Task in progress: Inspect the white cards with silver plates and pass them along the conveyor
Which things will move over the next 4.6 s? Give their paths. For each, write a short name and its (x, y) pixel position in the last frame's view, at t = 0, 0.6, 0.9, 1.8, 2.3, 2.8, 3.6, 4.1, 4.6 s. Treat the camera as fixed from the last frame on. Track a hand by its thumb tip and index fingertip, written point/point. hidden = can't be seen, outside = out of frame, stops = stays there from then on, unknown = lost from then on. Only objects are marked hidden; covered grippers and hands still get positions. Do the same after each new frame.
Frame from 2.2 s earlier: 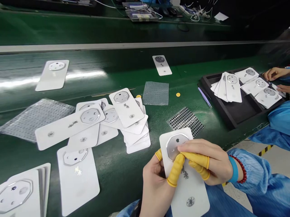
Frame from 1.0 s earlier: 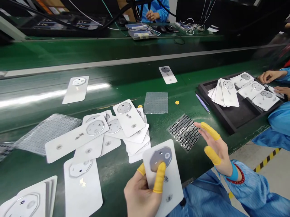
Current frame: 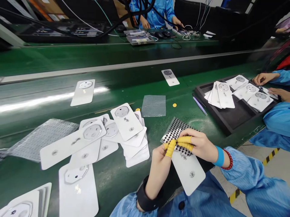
white card with silver plate: (187, 168) (187, 168) (187, 168) (177, 183) (178, 183) (181, 185) (182, 188) (191, 189) hidden
left hand: (179, 147)/(179, 151) (177, 150)/(176, 152) (175, 152)/(175, 153) (182, 166)/(175, 155) (180, 169)/(180, 160) (182, 175)/(182, 168) (190, 176)/(182, 164) (193, 182)/(183, 164) (192, 117)/(183, 108)
right hand: (181, 145)/(177, 144) (179, 146)/(177, 147) (180, 147)/(175, 148) (175, 161)/(171, 164) (180, 159)/(176, 163) (181, 164)/(178, 164) (184, 172)/(178, 170) (188, 186)/(178, 166) unknown

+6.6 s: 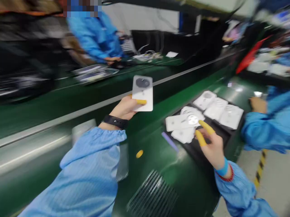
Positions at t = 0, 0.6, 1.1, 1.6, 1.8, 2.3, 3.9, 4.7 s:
white card with silver plate: (143, 93) outside hidden hidden hidden hidden hidden hidden
clear sheet of black dot stickers: (153, 196) outside outside outside (152, 215) (154, 211) outside outside
left hand: (147, 92)/(148, 91) outside outside outside outside outside outside unknown
right hand: (194, 138)/(193, 127) outside outside outside outside (152, 214)/outside outside unknown

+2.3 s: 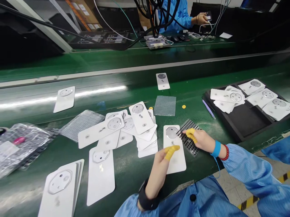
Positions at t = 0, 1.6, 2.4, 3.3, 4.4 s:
white card with silver plate: (174, 148) (180, 165) (181, 170) (165, 158) (184, 155)
clear sheet of black dot stickers: (190, 136) (186, 131) (186, 131) (191, 134) (186, 136)
left hand: (176, 148)/(175, 148) (186, 171)/(174, 148) (191, 175)/(176, 150) (168, 155)/(168, 150) (184, 150)/(185, 149)
right hand: (189, 137)/(184, 137) (189, 170)/(181, 156) (197, 168)/(183, 157) (193, 141)/(190, 137) (189, 149)/(184, 147)

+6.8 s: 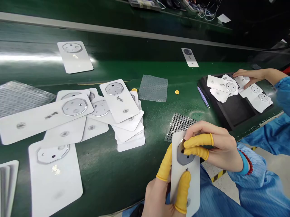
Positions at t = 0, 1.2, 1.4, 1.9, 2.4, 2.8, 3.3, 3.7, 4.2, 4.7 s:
white card with silver plate: (186, 172) (185, 174) (186, 171) (187, 171) (187, 171) (189, 174) (188, 174) (188, 175) (186, 172) (185, 164)
left hand: (187, 171)/(174, 142) (187, 171)/(169, 142) (185, 169)/(169, 143) (188, 167)/(176, 142) (191, 174)/(173, 142) (179, 150)/(181, 142) (179, 165)/(179, 147) (190, 175)/(174, 149) (188, 173)/(184, 168) (192, 151)/(183, 140)
right hand: (189, 152)/(186, 152) (193, 157)/(184, 157) (187, 150)/(182, 153) (190, 152)/(181, 150) (188, 152)/(180, 152) (187, 151)/(181, 151) (186, 153)/(180, 137) (183, 148)/(177, 137) (186, 148)/(172, 132) (194, 136)/(185, 123)

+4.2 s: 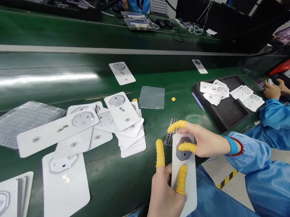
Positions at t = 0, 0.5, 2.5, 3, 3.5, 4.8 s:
white card with silver plate: (184, 171) (184, 164) (216, 85) stops
white card with silver plate: (200, 66) (200, 66) (206, 66) (199, 43) hidden (169, 148)
clear sheet of black dot stickers: (173, 131) (173, 131) (173, 131) (173, 131) (180, 135) (175, 136)
left hand: (186, 171)/(182, 167) (186, 149)/(179, 142) unknown
right hand: (183, 148)/(168, 134) (188, 136)/(179, 125) (206, 62)/(209, 63) (202, 57)/(201, 54) (181, 146)/(177, 138) (178, 146)/(175, 146)

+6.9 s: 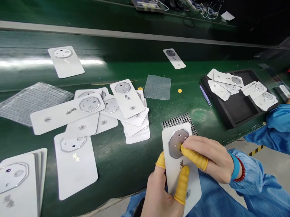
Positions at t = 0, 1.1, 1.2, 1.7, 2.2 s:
left hand: (186, 165)/(175, 144) (197, 167)/(182, 146) (194, 164)/(182, 145) (193, 168)/(179, 146) (191, 167)/(182, 147)
right hand: (199, 156)/(182, 151) (196, 166)/(189, 161) (195, 165)/(189, 160) (197, 163)/(189, 160) (198, 162)/(187, 156)

